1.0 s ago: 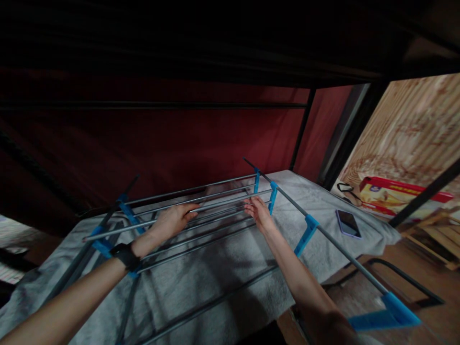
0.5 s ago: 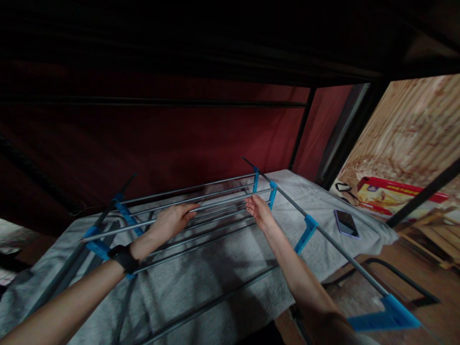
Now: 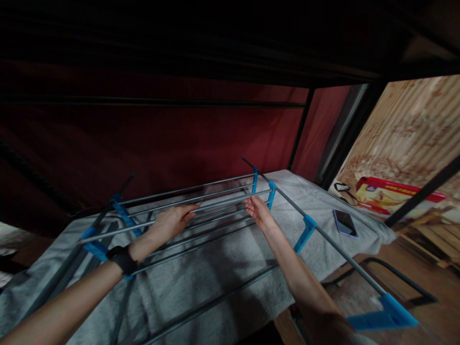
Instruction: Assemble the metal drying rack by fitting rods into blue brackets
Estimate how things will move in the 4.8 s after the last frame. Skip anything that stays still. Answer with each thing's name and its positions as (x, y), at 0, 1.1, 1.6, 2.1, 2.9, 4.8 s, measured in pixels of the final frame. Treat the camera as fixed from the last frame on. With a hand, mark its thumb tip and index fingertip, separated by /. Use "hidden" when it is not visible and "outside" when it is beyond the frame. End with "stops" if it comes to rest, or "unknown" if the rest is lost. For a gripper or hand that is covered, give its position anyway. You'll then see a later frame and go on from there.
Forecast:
metal rack frame with blue brackets: (210, 244) (211, 240) (212, 239) (212, 240) (201, 249) (200, 252)
gray metal rod: (193, 210) (196, 217) (194, 215) (198, 214) (202, 217) (198, 217)
left hand: (194, 213)/(198, 207) (222, 210)/(226, 208) (221, 208)/(224, 208) (224, 208)/(225, 209) (163, 244)/(159, 229) (114, 248)/(113, 245)
right hand: (251, 196)/(252, 200) (272, 198)/(272, 189) (273, 200)/(271, 193) (272, 200)/(271, 191) (226, 220)/(217, 210) (110, 255)/(105, 249)

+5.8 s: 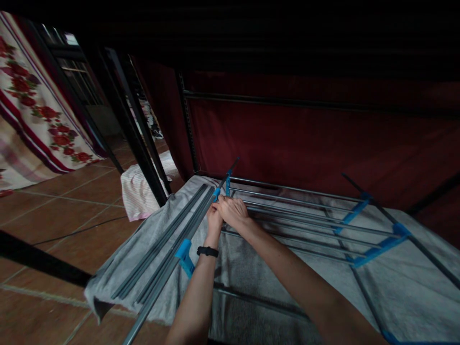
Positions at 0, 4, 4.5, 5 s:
right hand: (214, 205)/(221, 204) (259, 208)/(260, 207) (256, 209)/(260, 208) (272, 213)/(275, 214)

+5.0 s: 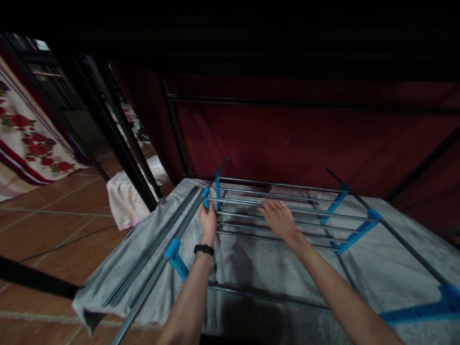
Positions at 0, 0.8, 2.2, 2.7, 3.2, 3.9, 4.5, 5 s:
gray metal rod: hidden hidden (168, 236) hidden hidden (231, 202) (271, 233) (271, 255)
right hand: (260, 209)/(262, 210) (261, 209)/(265, 212) (265, 210)/(264, 211) (265, 210)/(263, 209) (264, 210)/(260, 205) (300, 243)/(300, 230) (342, 258)/(334, 253) (339, 273)/(335, 272)

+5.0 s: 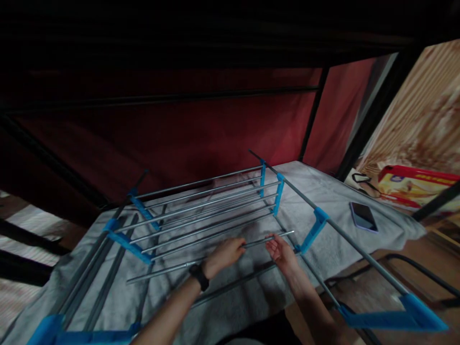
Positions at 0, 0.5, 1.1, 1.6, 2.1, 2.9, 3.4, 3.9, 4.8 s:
gray metal rod: (219, 252) (233, 264) (239, 278) (236, 279) (235, 281) (234, 283) (229, 281) (242, 276) (250, 267)
left hand: (244, 252)/(247, 251) (250, 263)/(256, 262) (251, 278)/(258, 274) (251, 281)/(256, 275) (251, 282)/(257, 277) (250, 283)/(255, 276) (258, 271)/(265, 263) (268, 265)/(271, 258) (281, 258)/(284, 249)
right hand: (274, 235)/(272, 236) (277, 245)/(276, 245) (279, 255)/(279, 253) (278, 257)/(277, 256) (278, 262)/(278, 257) (277, 264)/(277, 259) (274, 254)/(272, 256) (299, 255)/(299, 255) (302, 245)/(303, 243)

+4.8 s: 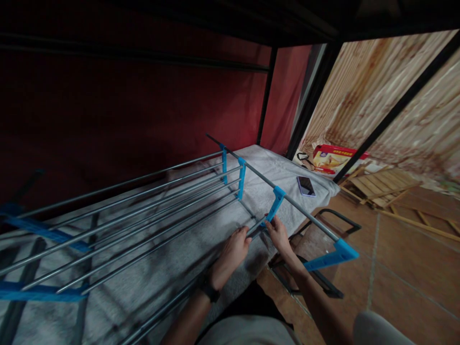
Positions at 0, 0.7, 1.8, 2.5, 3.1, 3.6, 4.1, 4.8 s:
gray metal rod: (219, 257) (220, 258) (219, 256) (219, 259) (218, 258) (218, 259) (218, 258) (205, 272)
left hand: (248, 239)/(250, 230) (270, 222)/(266, 216) (266, 218)/(263, 217) (265, 219)/(263, 219) (264, 220)/(264, 217) (264, 220)/(264, 218) (263, 221)/(263, 217) (228, 255)/(232, 243)

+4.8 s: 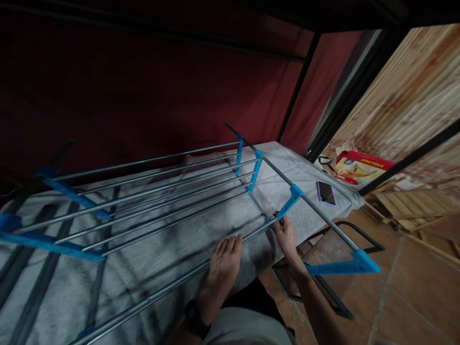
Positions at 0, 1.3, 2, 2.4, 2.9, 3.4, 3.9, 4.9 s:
gray metal rod: (212, 260) (199, 271) stops
left hand: (236, 248)/(241, 238) (201, 273)/(199, 270) (202, 273)/(199, 272) (203, 272)/(199, 273) (193, 278)/(185, 284) (194, 278)/(187, 282) (179, 287)/(168, 289) (180, 287)/(168, 290)

